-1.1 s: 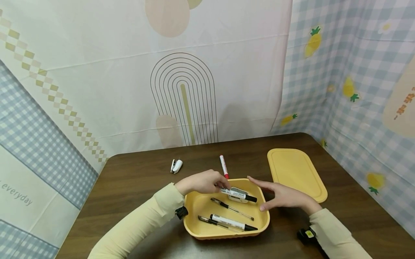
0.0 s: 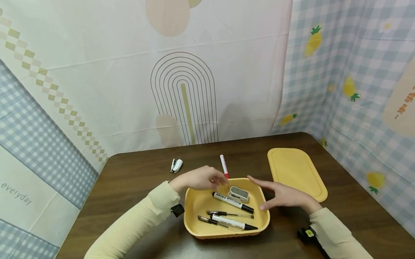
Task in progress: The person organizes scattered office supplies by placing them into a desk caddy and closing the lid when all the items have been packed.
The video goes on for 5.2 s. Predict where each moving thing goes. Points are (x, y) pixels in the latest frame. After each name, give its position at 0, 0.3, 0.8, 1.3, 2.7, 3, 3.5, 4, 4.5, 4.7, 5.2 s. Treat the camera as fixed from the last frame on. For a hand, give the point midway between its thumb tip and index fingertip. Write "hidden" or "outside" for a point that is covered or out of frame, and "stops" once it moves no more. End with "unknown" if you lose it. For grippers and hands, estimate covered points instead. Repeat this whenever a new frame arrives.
white marker with red cap: (224, 166) (224, 166) (224, 166) (224, 166) (224, 166) (224, 166) (225, 166) (220, 167) (216, 170) stops
left hand: (225, 185) (225, 174) (224, 148) (224, 144) (222, 168) (224, 171) (223, 174) (222, 172) (215, 170) (213, 170) (210, 174)

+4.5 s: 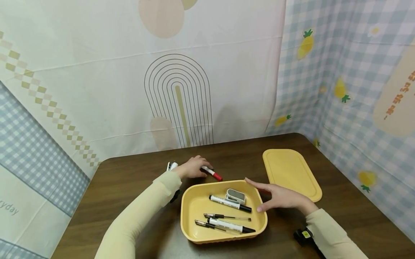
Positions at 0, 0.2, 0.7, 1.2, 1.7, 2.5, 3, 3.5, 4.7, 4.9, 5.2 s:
white marker with red cap: (212, 173) (212, 172) (210, 175) (207, 178) (205, 178) (203, 163) (204, 155) (206, 154) (226, 168) (229, 172) (231, 177)
left hand: (211, 172) (209, 172) (206, 176) (204, 179) (201, 178) (197, 164) (198, 157) (200, 155) (220, 167) (222, 170) (224, 176)

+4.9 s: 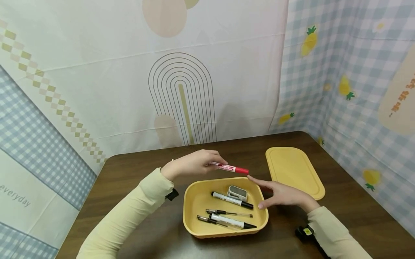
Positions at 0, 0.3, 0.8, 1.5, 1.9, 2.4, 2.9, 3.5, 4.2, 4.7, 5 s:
white marker with red cap: (230, 168) (232, 174) (232, 183) (230, 198) (226, 203) stops
left hand: (223, 167) (226, 173) (225, 180) (224, 193) (220, 199) (218, 201) (222, 202) (227, 201) (225, 183) (214, 158) (206, 146)

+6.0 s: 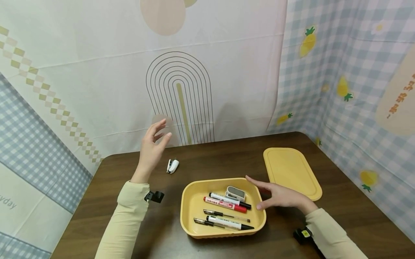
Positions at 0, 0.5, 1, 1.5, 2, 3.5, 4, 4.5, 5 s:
left hand: (170, 127) (166, 132) (167, 134) (166, 137) (167, 141) (172, 155) (174, 157) (174, 158) (176, 160)

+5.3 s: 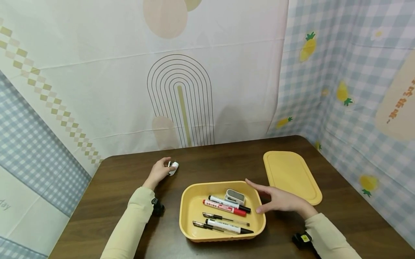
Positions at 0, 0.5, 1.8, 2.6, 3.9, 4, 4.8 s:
small white stapler: (173, 168) (173, 167) (171, 167) (169, 165) (162, 150) (160, 148) (156, 138)
yellow plastic box: (222, 211) (222, 211) (222, 211) (222, 211) (218, 207) stops
left hand: (175, 163) (175, 165) (173, 166) (171, 163) (163, 147) (162, 146) (158, 136)

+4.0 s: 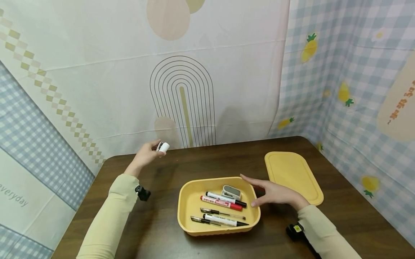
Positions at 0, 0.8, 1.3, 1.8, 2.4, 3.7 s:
small white stapler: (163, 148) (159, 138) (164, 131) (170, 123) (180, 116) (196, 120)
left hand: (165, 146) (160, 136) (165, 129) (172, 121) (182, 114) (200, 117)

